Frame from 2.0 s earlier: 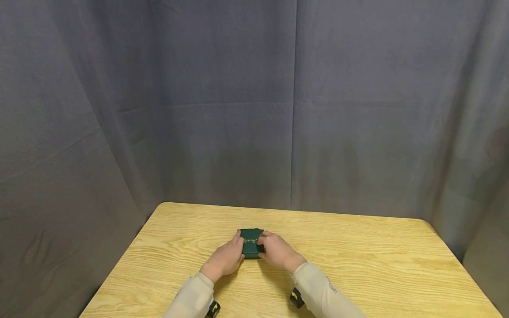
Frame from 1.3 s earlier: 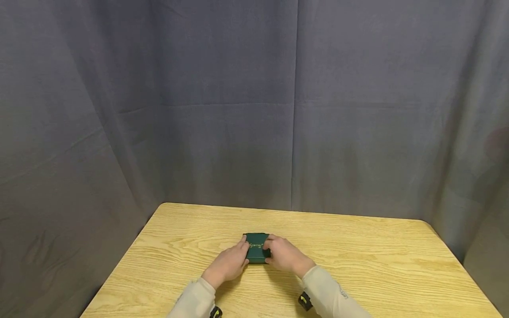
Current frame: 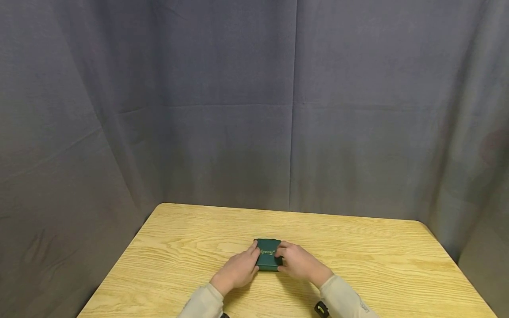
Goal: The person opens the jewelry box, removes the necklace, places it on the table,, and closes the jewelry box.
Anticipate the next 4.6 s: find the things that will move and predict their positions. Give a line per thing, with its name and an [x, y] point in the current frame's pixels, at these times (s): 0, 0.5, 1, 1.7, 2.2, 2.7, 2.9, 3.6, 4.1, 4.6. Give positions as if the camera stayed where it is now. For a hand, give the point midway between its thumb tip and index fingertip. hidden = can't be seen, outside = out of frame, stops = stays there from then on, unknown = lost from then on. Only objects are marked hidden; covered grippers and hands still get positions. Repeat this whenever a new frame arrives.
green jewelry box lid with gold lettering: [268, 253] [273, 255] [278, 257] [283, 263] [286, 266] stops
green jewelry box base with black lining: [268, 269] [273, 270] [278, 274] [283, 279] [287, 283] stops
left hand: [261, 253] [266, 256] [271, 258] [275, 263] [279, 267] [281, 266] [281, 265] [275, 262] stops
right hand: [276, 258] [281, 260] [285, 264] [291, 269] [294, 272] [295, 273] [294, 273] [291, 264] stops

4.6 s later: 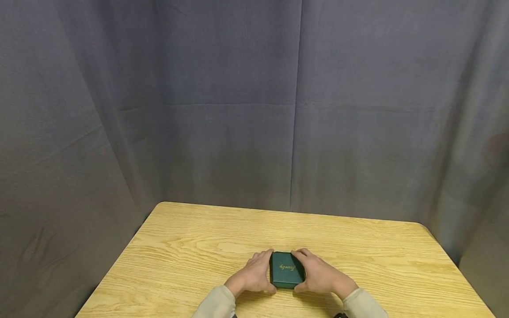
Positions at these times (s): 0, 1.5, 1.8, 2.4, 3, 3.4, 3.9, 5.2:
green jewelry box lid with gold lettering: [286, 268] [289, 260] stops
left hand: [276, 263] [277, 253] stops

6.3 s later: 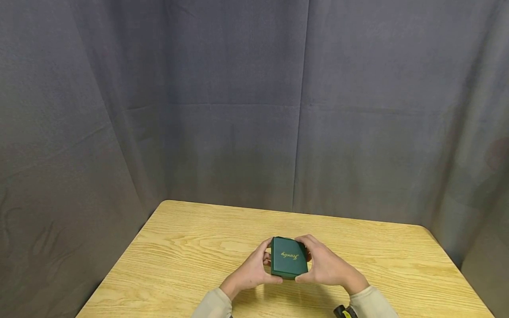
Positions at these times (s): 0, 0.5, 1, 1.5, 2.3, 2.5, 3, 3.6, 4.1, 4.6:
green jewelry box lid with gold lettering: [289, 256] [290, 256] [290, 257] [294, 259] [299, 258] [300, 259] [304, 259] [307, 259] [311, 259] [315, 260]
green jewelry box base with black lining: [285, 276] [285, 276] [284, 277] [274, 265] [276, 263] [276, 263] [278, 263] stops
right hand: [291, 253] [292, 252] [292, 254] [295, 254] [300, 255] [302, 255] [305, 255] [308, 255] [311, 255] [316, 255]

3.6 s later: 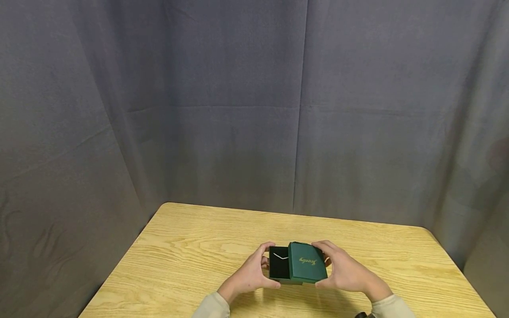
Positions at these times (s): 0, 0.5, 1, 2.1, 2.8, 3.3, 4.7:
green jewelry box lid with gold lettering: [307, 261] [308, 261] [313, 264] [325, 270] [331, 270] [335, 273] [343, 282]
green jewelry box base with black lining: [280, 265] [281, 265] [282, 265] [280, 268] [279, 269] [278, 271] [276, 276]
thin silver necklace: [282, 258] [282, 258] [281, 258] [279, 261] [278, 262] [277, 264] [274, 269]
left hand: [278, 256] [277, 256] [276, 256] [274, 258] [271, 260] [270, 262] [268, 267]
right hand: [309, 257] [312, 257] [317, 257] [328, 261] [333, 263] [336, 266] [343, 275]

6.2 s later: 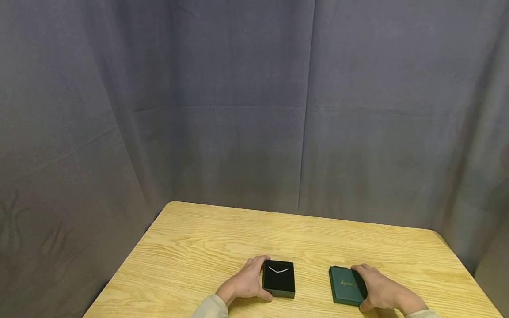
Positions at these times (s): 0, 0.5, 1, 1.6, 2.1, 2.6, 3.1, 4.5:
right hand: [349, 281] [343, 274] [331, 263] [314, 263] [302, 263] [291, 265] [286, 266] [285, 265]

